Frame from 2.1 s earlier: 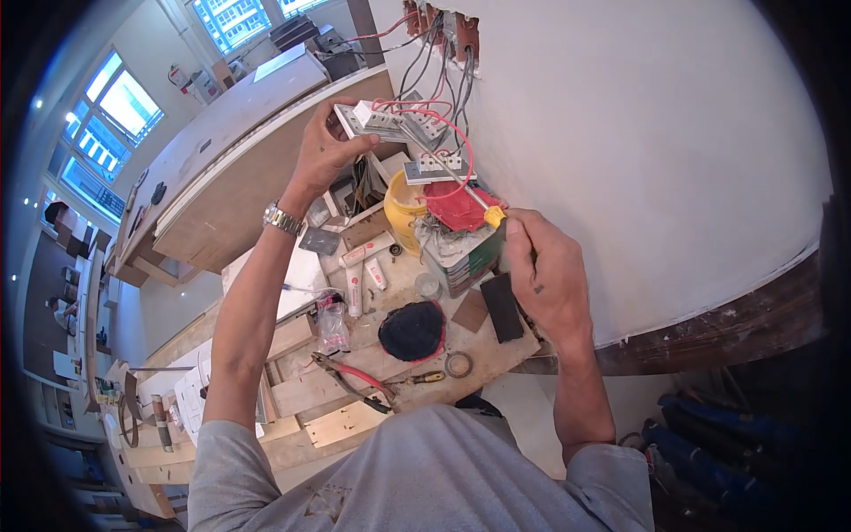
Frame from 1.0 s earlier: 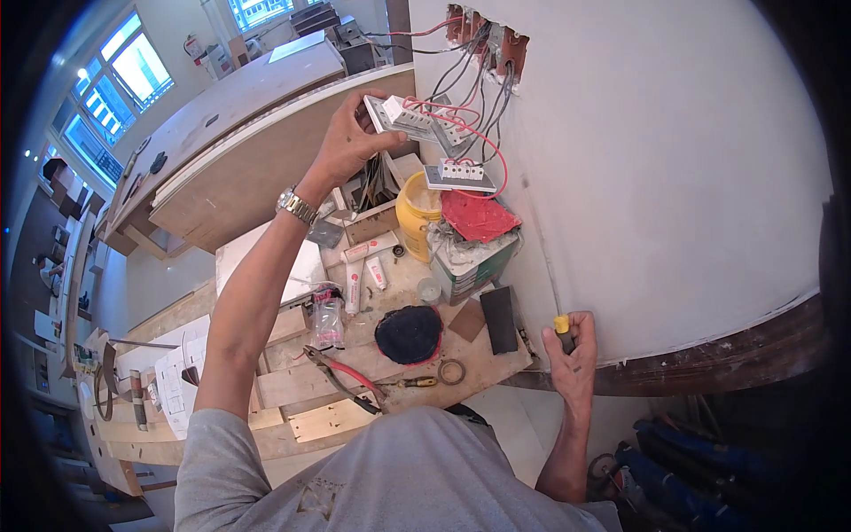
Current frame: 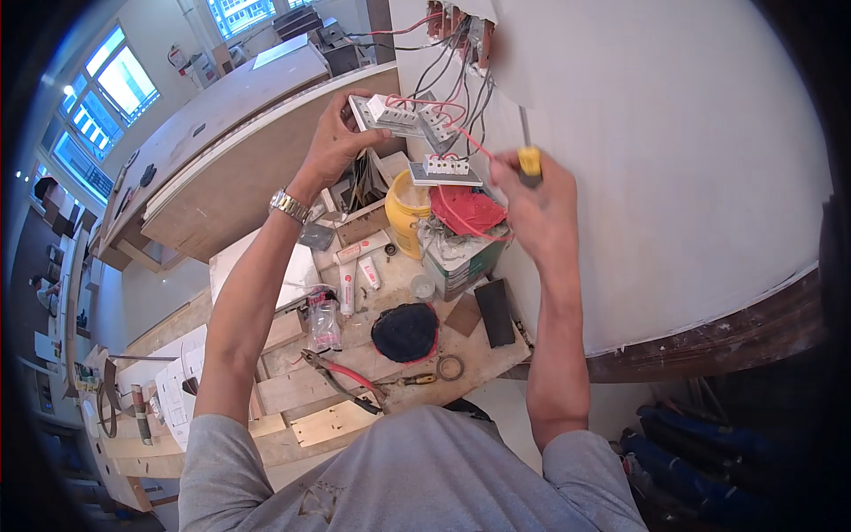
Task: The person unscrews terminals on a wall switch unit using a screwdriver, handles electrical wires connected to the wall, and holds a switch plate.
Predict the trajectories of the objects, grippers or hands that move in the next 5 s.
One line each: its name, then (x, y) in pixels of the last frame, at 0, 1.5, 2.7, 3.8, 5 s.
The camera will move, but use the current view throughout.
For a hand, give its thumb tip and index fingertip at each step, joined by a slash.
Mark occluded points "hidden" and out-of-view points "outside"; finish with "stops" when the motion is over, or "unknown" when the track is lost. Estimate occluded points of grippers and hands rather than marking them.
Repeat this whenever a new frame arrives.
long screwdriver with yellow and black handle: (529, 158) (369, 315) hidden hidden (380, 321)
piece of red wire: (489, 158) (345, 345) hidden hidden hidden
left hand: (390, 137)/(373, 98) (317, 383)/(313, 375) (407, 276)/(394, 253) (440, 184)/(418, 166) (428, 184)/(415, 162)
right hand: (500, 166)/(504, 163) (355, 325)/(363, 314) (464, 301)/(460, 292) (467, 160)/(478, 161) (481, 155)/(472, 157)

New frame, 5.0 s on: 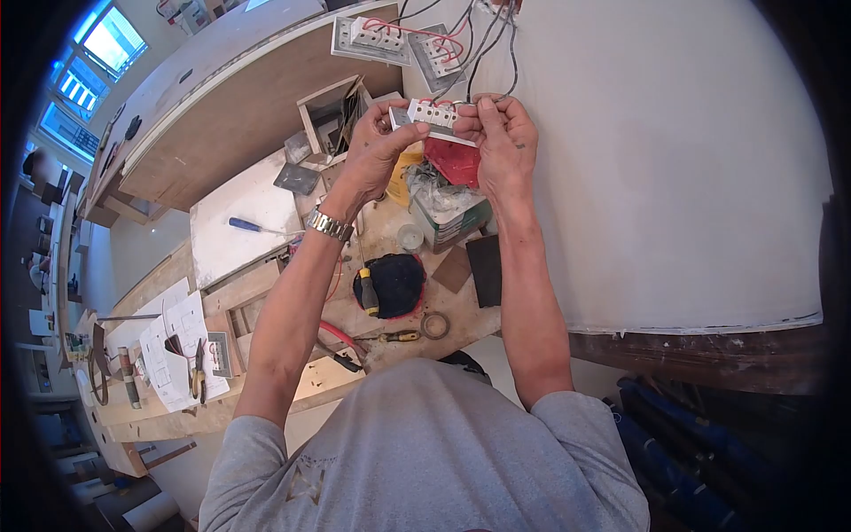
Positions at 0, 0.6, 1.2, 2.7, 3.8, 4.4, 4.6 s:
long screwdriver with yellow and black handle: (364, 274) (364, 274) (424, 294) (532, 240) (557, 215) (553, 224) (560, 221)
left hand: (422, 126)/(409, 102) (416, 126)/(391, 98) (421, 123)/(398, 93) (434, 130)/(407, 93) stops
right hand: (487, 99)/(476, 100) (367, 298)/(370, 289) (448, 311)/(435, 289) (552, 253)/(536, 241) (566, 240)/(571, 202) (563, 252)/(572, 228) (565, 252)/(576, 227)

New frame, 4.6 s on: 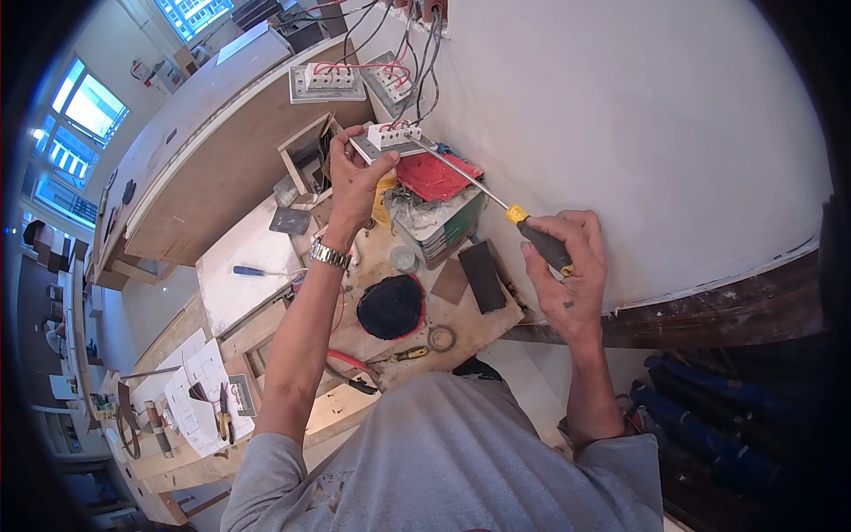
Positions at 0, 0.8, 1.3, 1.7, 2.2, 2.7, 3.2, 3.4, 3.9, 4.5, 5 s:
long screwdriver with yellow and black handle: (516, 214) (526, 228) (525, 225) (524, 224) (516, 208) (528, 215) (537, 228) (519, 229) (513, 224) (511, 221) (504, 221)
right hand: (531, 243)/(538, 216) (540, 250)/(543, 232) (565, 232)/(533, 229) (550, 231)/(535, 226) (530, 244)/(533, 205) (552, 245)/(561, 217) (549, 256)/(563, 229) (535, 254)/(547, 231) (530, 249)/(541, 227) (535, 244)/(536, 221) (521, 264)/(524, 229)

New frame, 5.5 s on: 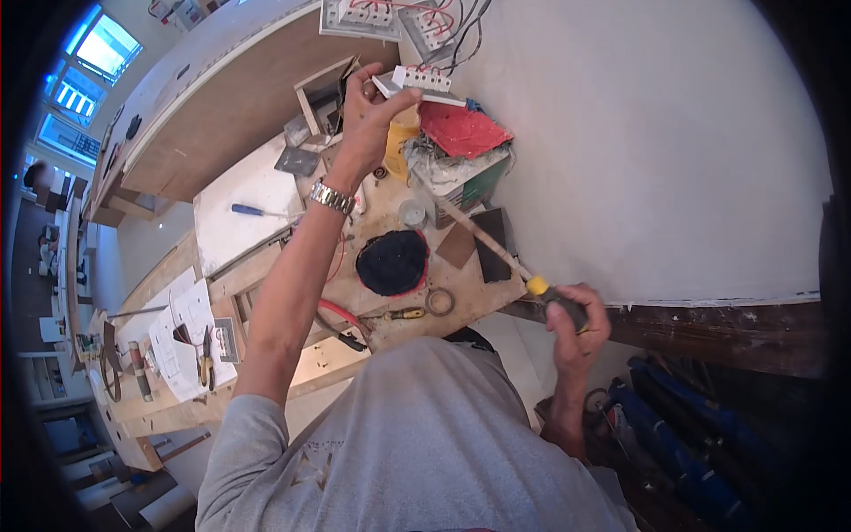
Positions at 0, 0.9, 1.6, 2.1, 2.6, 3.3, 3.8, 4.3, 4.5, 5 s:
long screwdriver with yellow and black handle: (536, 285) (380, 277) stops
white and grey switch plate: (420, 86) (415, 91) (422, 102) (418, 117) (393, 162) (304, 302) (274, 326) (270, 331) stops
pair of black wires: (469, 32) (484, 7) (463, 34) (476, 26) (460, 28) stops
left hand: (416, 94)/(383, 69) (438, 104)/(391, 71) (414, 106)/(393, 85) (414, 120)/(390, 100) (377, 170)/(363, 142) (293, 321)/(278, 284) (270, 343)/(248, 320) (271, 339)/(239, 328) (274, 336)/(244, 327) (258, 346)/(233, 329)
right hand: (553, 306)/(560, 292) (452, 69)/(446, 57) (438, 26)/(436, 17) (464, 86)/(463, 68) (457, 74)/(454, 46) (370, 263)/(360, 252) (255, 395)/(213, 373) (228, 501)/(202, 494) (217, 504)/(199, 499) (329, 357)/(331, 341)

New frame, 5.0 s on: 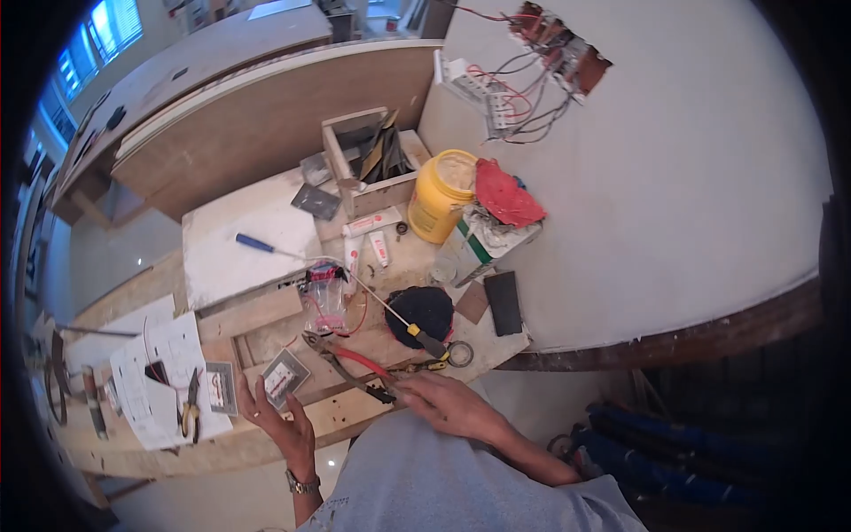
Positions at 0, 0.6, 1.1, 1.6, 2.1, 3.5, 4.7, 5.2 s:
piece of red wire: (362, 317) (362, 317) (362, 317) (362, 317) (362, 317) (362, 317) (362, 317) (351, 332)
pair of black wires: (543, 122) (543, 122) (543, 122) (543, 122) (567, 141) (566, 138) (544, 127) (544, 127)
left hand: (286, 399)/(259, 377) (325, 360)/(323, 340) (319, 360)/(321, 345) (319, 358)/(321, 343) (318, 357)/(321, 344) (327, 358)/(331, 346) (311, 387)/(309, 374) (331, 356)/(325, 338)
right hand: (407, 405)/(401, 390) (458, 394)/(457, 386) (456, 371)/(453, 365) (579, 141)/(574, 139) (571, 119)/(555, 117) (560, 133)/(570, 109) (348, 338)/(348, 325) (356, 324)/(353, 316)

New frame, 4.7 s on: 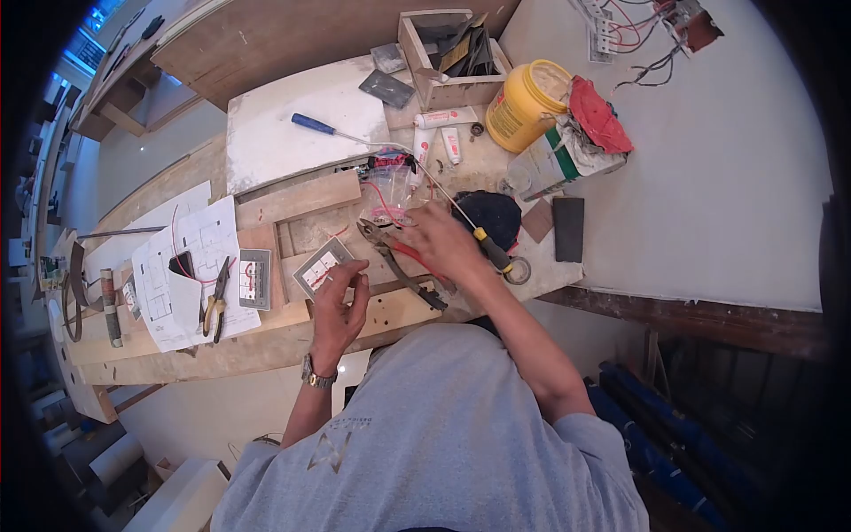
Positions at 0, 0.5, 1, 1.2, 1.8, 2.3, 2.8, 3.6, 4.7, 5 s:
piece of red wire: (404, 223) (410, 222) (370, 197) (372, 174) (405, 216) (447, 199) (444, 180) (474, 178) (436, 225) (435, 221)
left hand: (363, 281)/(365, 265) (395, 246)/(388, 227) (381, 207)/(376, 201) (394, 208)/(390, 200) (449, 260)/(444, 259) (515, 257)/(510, 253) (509, 194)/(507, 197) (527, 172)/(532, 192) (479, 220)/(487, 235) (476, 205)/(486, 221)
right hand: (414, 230)/(414, 216) (426, 215)/(424, 206) (395, 238)/(390, 228) (410, 235)/(405, 225) (452, 214)/(436, 214) (527, 198)/(503, 184) (527, 256)/(514, 238) (534, 250)/(529, 240) unknown

